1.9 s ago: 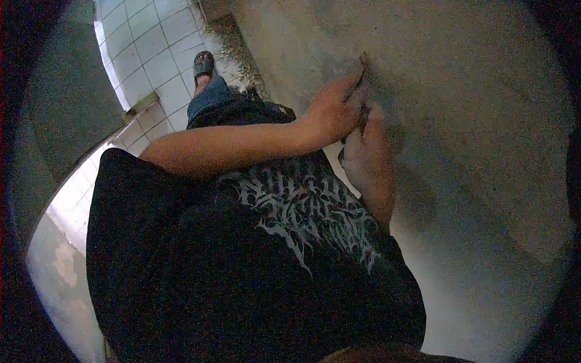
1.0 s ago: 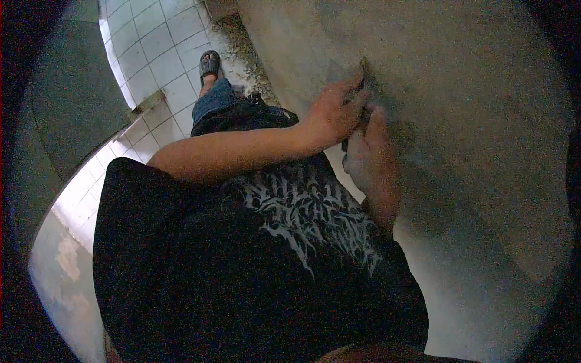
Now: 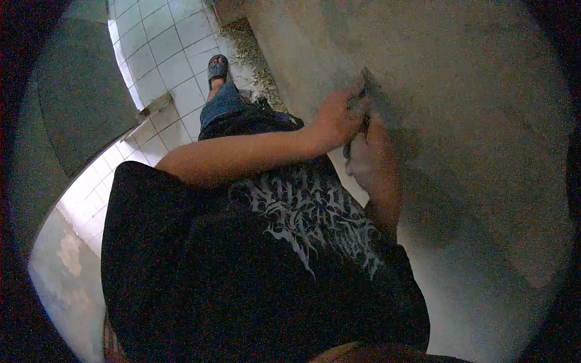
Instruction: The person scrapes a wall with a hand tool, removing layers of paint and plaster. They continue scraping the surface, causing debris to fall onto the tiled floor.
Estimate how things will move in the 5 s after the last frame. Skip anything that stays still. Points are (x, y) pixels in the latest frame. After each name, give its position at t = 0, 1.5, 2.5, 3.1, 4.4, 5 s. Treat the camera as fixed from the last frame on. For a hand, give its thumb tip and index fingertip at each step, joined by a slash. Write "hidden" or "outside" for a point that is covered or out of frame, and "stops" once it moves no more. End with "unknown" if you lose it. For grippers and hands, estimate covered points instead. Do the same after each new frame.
metal paint scraper with dark handle: (363, 108) (365, 93) (363, 86) (347, 95) (349, 83) (340, 78)
left hand: (365, 108)/(362, 100) (371, 80)/(368, 65) (367, 74)/(365, 63) (350, 80)/(349, 53) (351, 79)/(350, 64) (348, 69)/(348, 48)
right hand: (357, 125)/(360, 117) (363, 112)/(365, 100) (353, 105)/(356, 89) (339, 110)/(344, 96) (343, 100)/(347, 84) (331, 90)/(329, 91)

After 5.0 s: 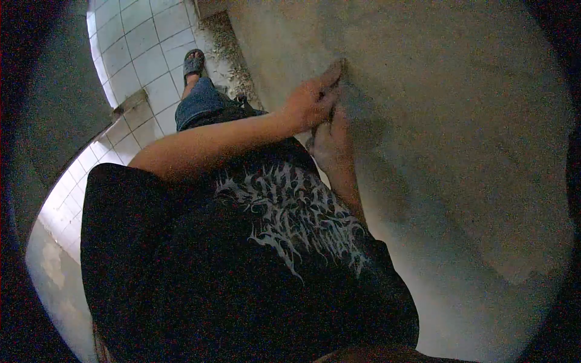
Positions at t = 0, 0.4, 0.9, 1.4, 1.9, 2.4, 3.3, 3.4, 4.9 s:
metal paint scraper with dark handle: (330, 96) (330, 99) (333, 103) (334, 99) (342, 103) (329, 95) (330, 110) (324, 117) (340, 97)
left hand: (340, 90)/(341, 65) (337, 91)/(340, 66) (342, 97)/(344, 73) (344, 97)/(342, 73) (348, 99)/(348, 75) (339, 84)/(336, 59) (209, 52)/(215, 39) (226, 57)/(232, 43) (349, 96)/(347, 66)
right hand: (321, 109)/(317, 106) (329, 110)/(325, 102) (335, 119)/(324, 116) (333, 114)/(325, 107) (337, 119)/(331, 108) (326, 112)/(334, 98) (317, 131)/(325, 120) (314, 134)/(319, 125) unknown

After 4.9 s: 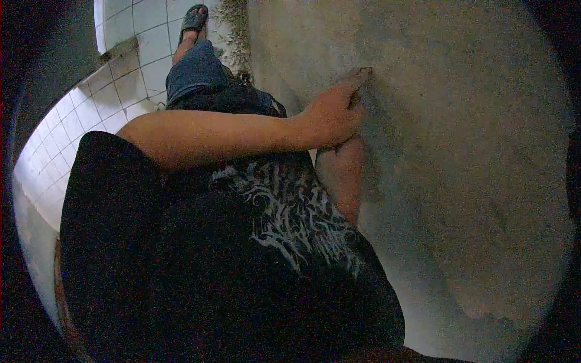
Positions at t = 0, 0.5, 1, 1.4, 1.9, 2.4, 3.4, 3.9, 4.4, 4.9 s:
metal paint scraper with dark handle: (351, 102) (351, 104) (353, 104) (348, 100) (344, 96) (344, 98) (342, 93) (324, 101) (340, 105) (342, 106)
left hand: (361, 104)/(367, 73) (363, 108)/(366, 76) (364, 109)/(368, 78) (362, 103)/(362, 73) (357, 100)/(360, 74) (360, 103)/(364, 78) (353, 93)/(356, 66) (336, 96)/(338, 76) (354, 109)/(358, 78) (353, 104)/(354, 87)

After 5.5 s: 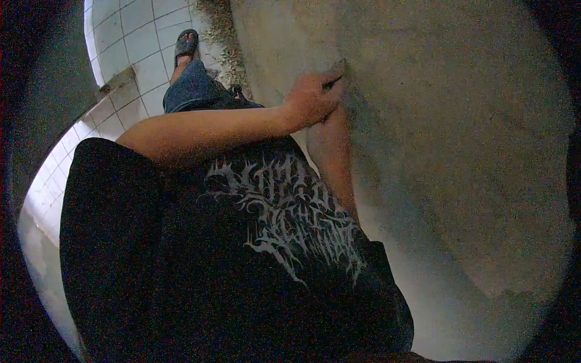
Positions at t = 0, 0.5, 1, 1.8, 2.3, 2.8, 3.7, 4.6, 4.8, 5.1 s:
metal paint scraper with dark handle: (331, 90) (331, 96) (331, 90) (331, 87) (334, 87) (332, 89) (342, 83) (342, 84) (345, 83) (350, 87)
left hand: (346, 88)/(344, 76) (345, 95)/(346, 78) (349, 88)/(346, 72) (345, 84)/(340, 69) (349, 87)/(345, 66) (346, 88)/(342, 71) (359, 82)/(354, 59) (357, 87)/(355, 62) (361, 82)/(360, 54) (368, 86)/(367, 66)
right hand: (317, 110)/(324, 98) (315, 118)/(320, 103) (310, 108)/(320, 95) (310, 105)/(321, 95) (326, 113)/(336, 93) (321, 118)/(329, 93) (330, 112)/(335, 97) (323, 109)/(337, 90) (324, 102)/(331, 87) (329, 107)/(336, 91)

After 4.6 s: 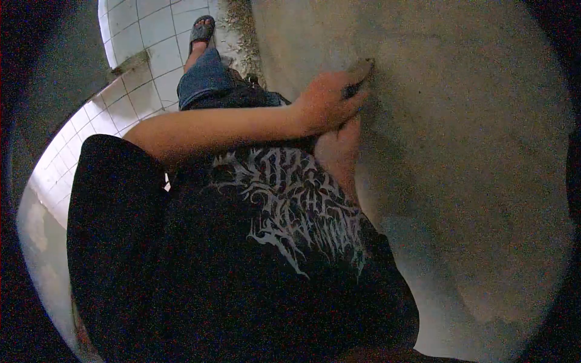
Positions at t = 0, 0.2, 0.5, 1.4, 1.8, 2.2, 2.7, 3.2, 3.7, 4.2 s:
metal paint scraper with dark handle: (352, 93) (356, 93) (360, 98) (371, 118) (353, 107) (322, 148) (342, 166) (269, 129) (266, 143) (312, 135)
left hand: (367, 98)/(368, 71) (371, 94)/(373, 64) (378, 99)/(380, 78) (390, 123)/(388, 100) (367, 85)/(365, 64) (263, 78)/(264, 66) (242, 89)/(249, 77) (158, 65)/(166, 63) (271, 132)/(275, 118) (326, 138)/(318, 104)
right hand: (331, 116)/(348, 97) (332, 110)/(341, 95) (336, 115)/(346, 99) (358, 142)/(359, 128) (349, 121)/(363, 96) (315, 167)/(327, 139) (326, 180)/(326, 172) (262, 142)/(262, 133) (259, 147)/(260, 140) (288, 153)/(311, 125)

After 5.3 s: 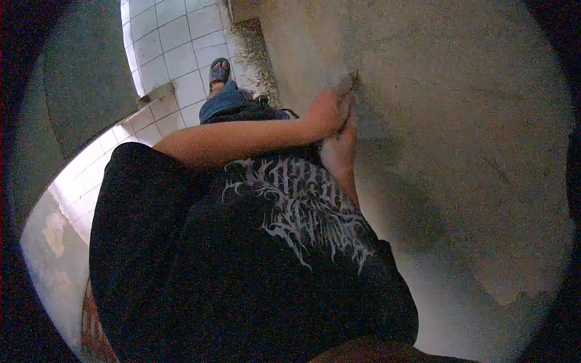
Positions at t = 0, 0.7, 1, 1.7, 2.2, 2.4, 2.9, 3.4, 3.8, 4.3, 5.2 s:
metal paint scraper with dark handle: (345, 103) (340, 103) (340, 98) (341, 98) (339, 100) (337, 98) (335, 95) (350, 109) (348, 107) (347, 103) (349, 100)
left hand: (351, 96)/(352, 88) (345, 92)/(346, 87) (344, 89)/(346, 84) (346, 94)/(346, 86) (342, 95)/(345, 82) (341, 94)/(342, 88) (341, 88)/(343, 80) (355, 103)/(359, 93) (354, 103)/(358, 90) (354, 97)/(353, 92) (359, 92)/(360, 83)
right hand: (325, 116)/(349, 98) (319, 115)/(332, 102) (318, 110)/(333, 93) (322, 109)/(340, 91) (321, 116)/(335, 100) (315, 109)/(331, 93) (316, 115)/(334, 97) (331, 129)/(344, 109) (328, 133)/(337, 115) (335, 123)/(343, 112) (335, 122)/(346, 107)

